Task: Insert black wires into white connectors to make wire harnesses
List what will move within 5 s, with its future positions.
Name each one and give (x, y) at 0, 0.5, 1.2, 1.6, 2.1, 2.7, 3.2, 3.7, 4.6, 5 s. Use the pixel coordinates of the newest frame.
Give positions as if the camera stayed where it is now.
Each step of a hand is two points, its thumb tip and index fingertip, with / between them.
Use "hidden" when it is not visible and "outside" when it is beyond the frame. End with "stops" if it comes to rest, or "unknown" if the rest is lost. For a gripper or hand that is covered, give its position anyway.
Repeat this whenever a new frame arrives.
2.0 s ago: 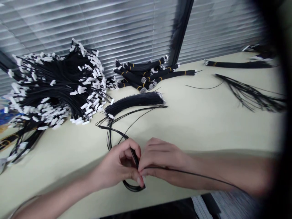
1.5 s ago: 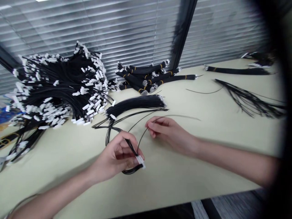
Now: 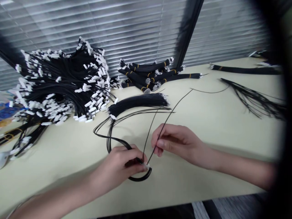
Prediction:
single black wire: (149, 133) (152, 132) (152, 131) (152, 131) (147, 132) (147, 132) (145, 130) (139, 128) hidden hidden
single black wire: (166, 122) (160, 129) (154, 131) (155, 131) (148, 132) (148, 132) (146, 130) (144, 128) hidden hidden
single black wire: hidden hidden hidden hidden hidden (139, 113) (135, 119) (129, 126) stops
left hand: (146, 166)/(146, 166) (146, 169)/(149, 168) (146, 169)/(152, 171) (146, 170)/(150, 170) (143, 169)/(145, 171) (143, 166)/(145, 169) (143, 165)/(143, 166) stops
right hand: (155, 141)/(155, 147) (152, 151)/(151, 155) (149, 162)/(150, 163) (146, 164)/(148, 165) (147, 167)/(149, 170) (170, 111)/(169, 112) (169, 119)/(165, 122) (145, 157)/(148, 156) (146, 158)/(147, 160) (146, 159)/(150, 159)

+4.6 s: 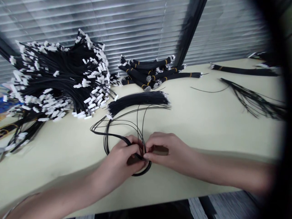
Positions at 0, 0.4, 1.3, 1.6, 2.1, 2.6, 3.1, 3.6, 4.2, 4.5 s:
right hand: (147, 155)/(148, 157) (146, 156)/(151, 156) (146, 157)/(148, 159) (146, 158)/(149, 161) (146, 155)/(147, 157) (146, 159)/(151, 162) (146, 159)/(151, 160) (147, 157)/(152, 158) (147, 155)/(155, 159) (148, 156)/(157, 159)

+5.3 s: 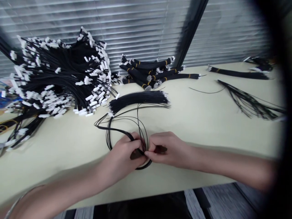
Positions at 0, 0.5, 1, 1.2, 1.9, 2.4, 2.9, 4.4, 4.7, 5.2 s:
single black wire: hidden hidden (142, 104) (126, 131) (134, 117) (130, 121) (131, 120) (136, 112) stops
right hand: (148, 153)/(156, 155) (158, 113)/(155, 111) (174, 102)/(168, 103) (162, 132)/(159, 135) (150, 137)/(152, 137) (148, 148)/(149, 147) (149, 149)/(152, 152) (149, 147)/(158, 151) (148, 150)/(159, 155) (147, 151)/(158, 156)

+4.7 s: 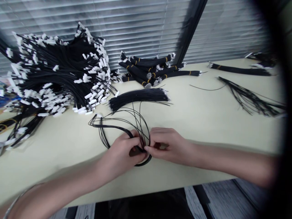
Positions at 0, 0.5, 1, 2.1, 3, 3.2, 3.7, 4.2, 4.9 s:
single black wire: (136, 111) (135, 111) (135, 110) (137, 112) (137, 112) (137, 113) (137, 114) (134, 117) hidden
right hand: (148, 147)/(159, 152) (148, 149)/(159, 153) (148, 144)/(153, 146) (148, 146)/(151, 149) (149, 147)/(153, 149) (148, 147)/(151, 151) (149, 144)/(151, 151) (149, 147)/(152, 153) (165, 167)/(149, 153)

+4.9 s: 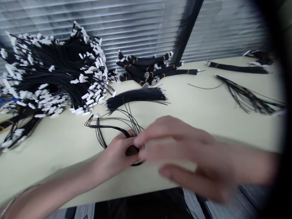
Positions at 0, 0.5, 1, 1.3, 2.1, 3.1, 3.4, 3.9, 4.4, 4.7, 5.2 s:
single black wire: hidden hidden hidden hidden hidden hidden hidden (137, 100) (138, 101) (135, 106) (132, 109)
right hand: (159, 166)/(143, 153) (156, 149)/(144, 150) (161, 132)/(157, 134) (150, 135)/(144, 134) (144, 147)/(149, 143) (146, 153)/(152, 152) (149, 129)/(149, 129) (166, 102)/(165, 103) (161, 115)/(158, 115) (152, 136)/(153, 133) (148, 149)/(152, 146)

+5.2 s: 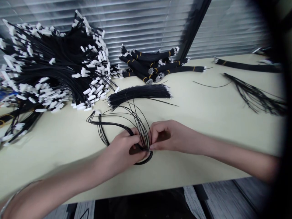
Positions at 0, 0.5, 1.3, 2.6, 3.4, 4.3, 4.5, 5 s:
single black wire: (150, 99) (150, 99) (150, 99) (144, 98) (143, 98) (141, 103) stops
left hand: (145, 150)/(144, 153) (145, 150)/(142, 154) (146, 149)/(146, 151) (141, 144)/(141, 148) (141, 144)/(141, 148) (142, 145)/(138, 148) stops
right hand: (152, 148)/(156, 145) (151, 149)/(156, 148) (149, 151)/(153, 148) (175, 102)/(173, 106) (158, 124)/(159, 122) (148, 138)/(153, 139) stops

